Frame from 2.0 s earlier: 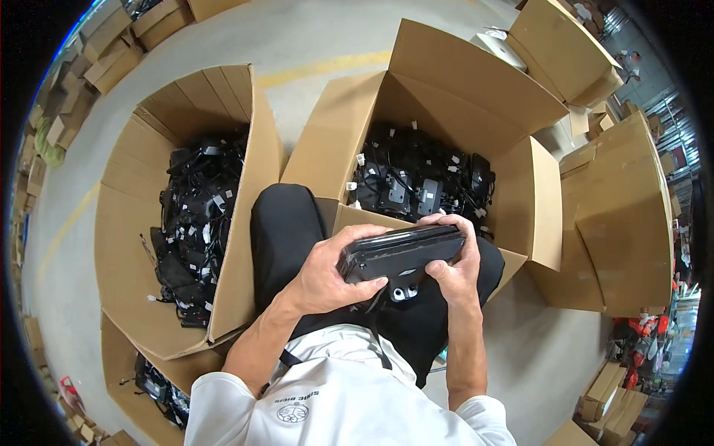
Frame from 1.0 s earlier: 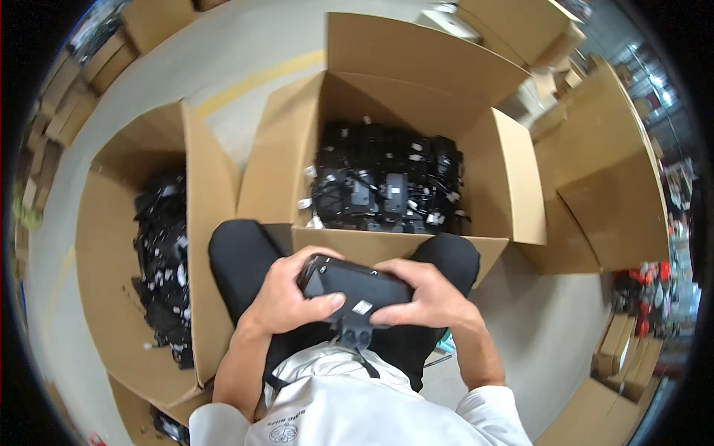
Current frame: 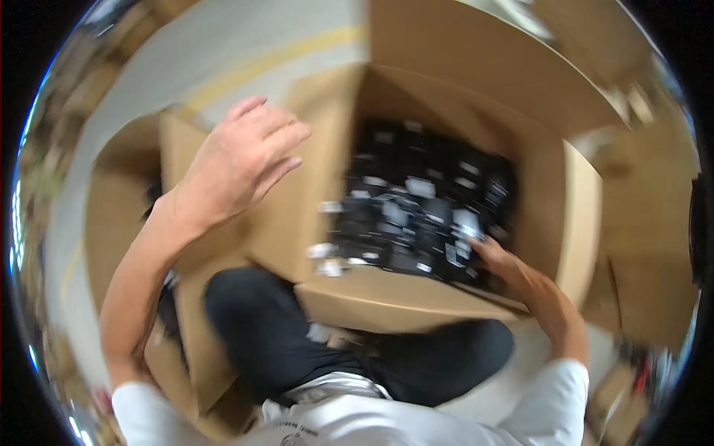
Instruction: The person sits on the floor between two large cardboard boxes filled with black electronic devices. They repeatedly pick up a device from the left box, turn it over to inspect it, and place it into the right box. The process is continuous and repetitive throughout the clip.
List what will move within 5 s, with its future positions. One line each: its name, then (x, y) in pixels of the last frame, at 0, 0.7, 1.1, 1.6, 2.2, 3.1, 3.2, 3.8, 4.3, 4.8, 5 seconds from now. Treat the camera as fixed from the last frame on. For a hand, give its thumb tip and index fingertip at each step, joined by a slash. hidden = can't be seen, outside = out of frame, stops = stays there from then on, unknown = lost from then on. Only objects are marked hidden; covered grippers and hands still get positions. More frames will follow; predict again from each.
black display unit with cable: hidden hidden hidden (80, 284) (477, 168) (236, 225) (222, 212) (289, 271) (260, 309) (485, 151) (564, 216)
black display unit with cable: hidden hidden hidden hidden hidden (226, 256) (229, 265) (275, 298) (249, 330) (458, 246) (548, 217)
left hand: (287, 163)/(305, 131) (183, 257)/(186, 232) (154, 263)/(150, 251) (77, 301)/(63, 273) (212, 243)/(205, 238) (136, 264)/(177, 239) (145, 288)/(163, 249) (236, 359)/(223, 284) (188, 345)/(206, 308) (384, 352)/(375, 259) (433, 270)/(427, 258)
right hand: (467, 239)/(463, 242) (496, 231)/(504, 225) (477, 252)/(482, 240) (111, 356)/(109, 301) (546, 169)/(546, 131) (345, 248)/(317, 211) (377, 323)/(325, 267) (304, 376)/(348, 276) (278, 399)/(338, 325) (468, 349)/(519, 266) (552, 268)/(551, 231)

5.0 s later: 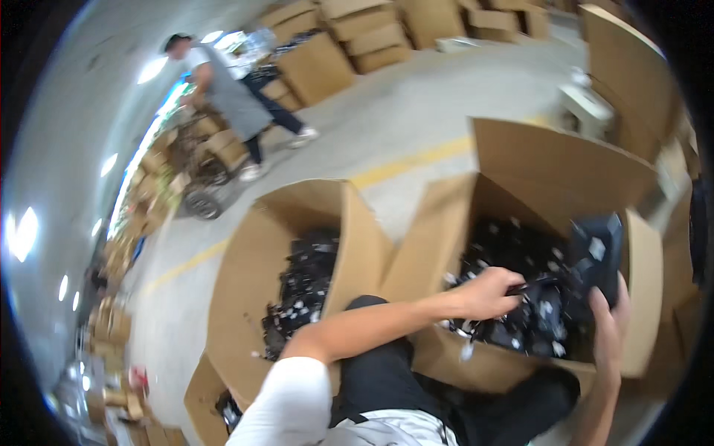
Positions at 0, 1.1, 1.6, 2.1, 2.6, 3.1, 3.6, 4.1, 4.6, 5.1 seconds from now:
black display unit with cable: (602, 254) (582, 311) (573, 315) stops
black display unit with cable: (591, 259) (578, 315) (569, 320) stops
black display unit with cable: hidden hidden (323, 250) (308, 248) (351, 255) (490, 273) (362, 270) (422, 286) (443, 295) (441, 299)
black display unit with cable: hidden hidden hidden hidden hidden (329, 244) (337, 274) (409, 314) (422, 323) (419, 313)
left hand: (512, 308)/(509, 302) (313, 275)/(311, 263) (330, 256)/(321, 250) (296, 253)/(296, 248) (296, 239)/(280, 223) (323, 242)/(324, 239) (323, 262)/(365, 257) (372, 309)/(381, 282) (392, 319)/(401, 293) (368, 292)/(407, 295)
right hand: (591, 291)/(595, 269) (568, 325)/(574, 306) (576, 325)/(584, 317) (516, 316)/(520, 304) (374, 254)/(385, 238) (527, 281)/(524, 270) (371, 283)/(356, 285) (460, 335)/(482, 300) (436, 333)/(470, 303) (410, 335)/(461, 293)

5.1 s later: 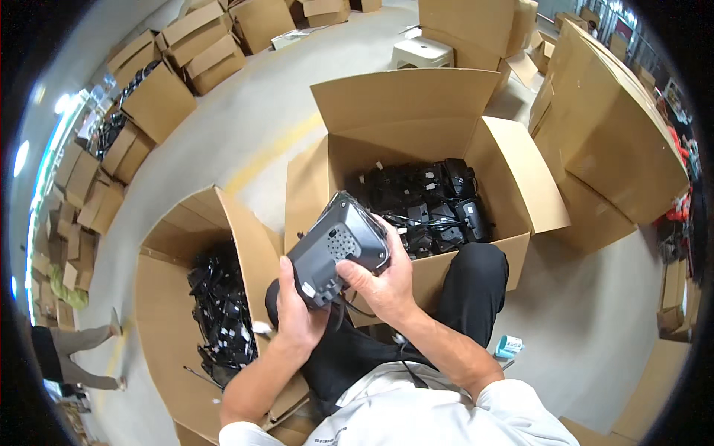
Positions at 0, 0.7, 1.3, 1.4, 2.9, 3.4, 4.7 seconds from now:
black display unit with cable: (348, 229) (362, 233) (365, 142) (370, 156) hidden hidden hidden
black display unit with cable: (335, 251) (344, 254) (366, 152) (370, 164) hidden hidden hidden
black display unit with cable: hidden hidden hidden hidden hidden (230, 324) (232, 234)
left hand: (279, 258)/(315, 247) (289, 261)/(320, 248) (372, 145)/(366, 146) (378, 159)/(369, 157) (252, 314)/(244, 321) (227, 303)/(227, 318) (227, 297)/(169, 261)
right hand: (339, 267)/(364, 215) (353, 273)/(371, 218) (425, 182)/(415, 173) (431, 187)/(424, 170) (433, 229)/(440, 225) (403, 246)/(401, 235) (217, 122)/(213, 156)

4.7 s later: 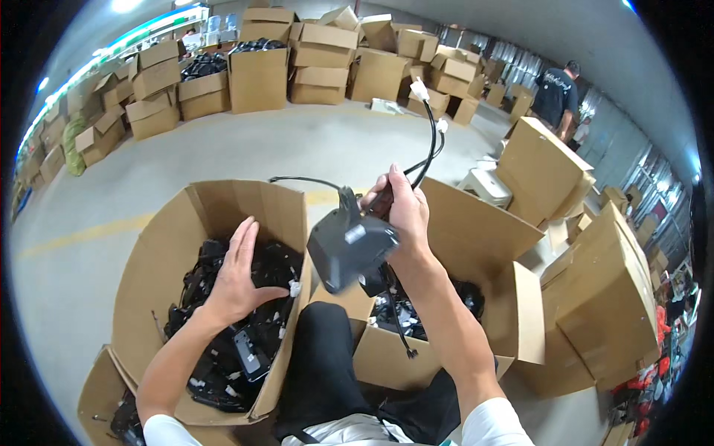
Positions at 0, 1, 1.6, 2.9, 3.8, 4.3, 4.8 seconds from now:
black display unit with cable: (349, 248) (406, 274) (439, 312) (442, 315) (439, 323) (429, 306) (424, 308)
left hand: (280, 291)/(253, 226) (408, 267)/(412, 256) (441, 324)/(441, 292) (447, 321)/(440, 293) (443, 334)/(442, 301) (428, 297)/(418, 281) (423, 291)/(416, 287)
right hand: (396, 165)/(378, 185) (488, 222)/(446, 215) (458, 287)/(458, 284) (475, 303)/(461, 301) (470, 309)/(451, 300) (452, 312)/(446, 303) (447, 309)/(440, 304)

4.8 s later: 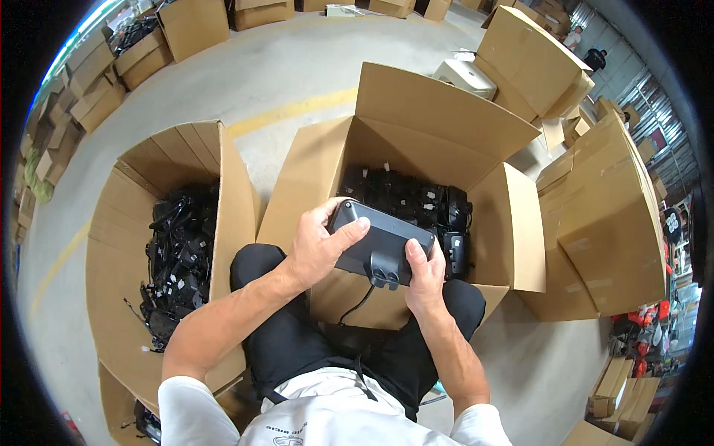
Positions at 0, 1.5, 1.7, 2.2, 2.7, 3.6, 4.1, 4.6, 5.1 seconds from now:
black display unit with cable: (379, 242) (380, 233) (384, 230) (387, 239) (388, 247) (436, 195) (414, 278) (435, 255) hidden
left hand: (367, 222)/(364, 215) (347, 210)/(351, 201) (349, 211)/(353, 213) (388, 272)/(383, 230) (381, 278)/(382, 227) (343, 213)/(355, 179) (344, 213)/(351, 184) (310, 196)/(304, 179) (213, 306)/(206, 292)
right hand: (411, 242)/(407, 231) (390, 260)/(414, 231) (382, 274)/(405, 252) (384, 261)/(415, 217) (387, 267)/(411, 224) (456, 214)/(451, 179) (424, 273)/(429, 275) (441, 263)/(446, 257) (461, 271)/(465, 267)

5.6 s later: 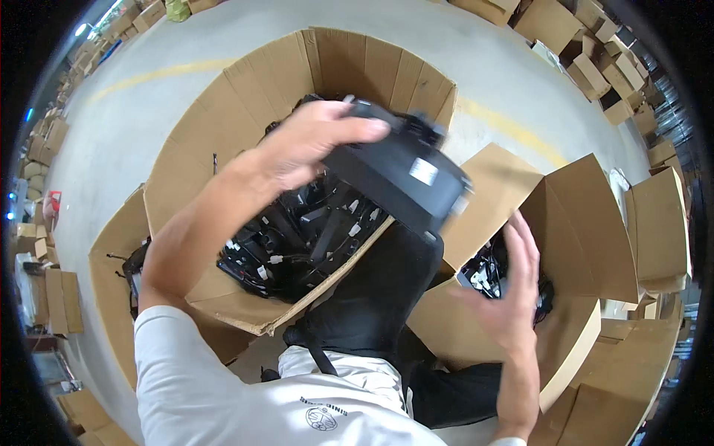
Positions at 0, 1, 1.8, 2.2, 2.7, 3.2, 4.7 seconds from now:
black display unit with cable: (393, 167) (555, 254) (583, 289) (567, 281) (549, 279) (539, 280) (536, 291)
black display unit with cable: hidden (362, 82) (563, 310) (551, 298) (537, 294) (530, 293) (512, 303)
left hand: (385, 127)/(391, 132) (352, 113)/(340, 90) (568, 315)/(586, 233) (558, 296)/(551, 251) (538, 289)/(528, 253) (527, 290)/(529, 245) (524, 301)/(512, 266)
right hand: (469, 277)/(500, 232) (559, 278)/(560, 271) (578, 328)/(568, 302) (568, 316)/(561, 297) (544, 313)/(551, 299) (525, 314)/(554, 300) (569, 308)/(544, 287)

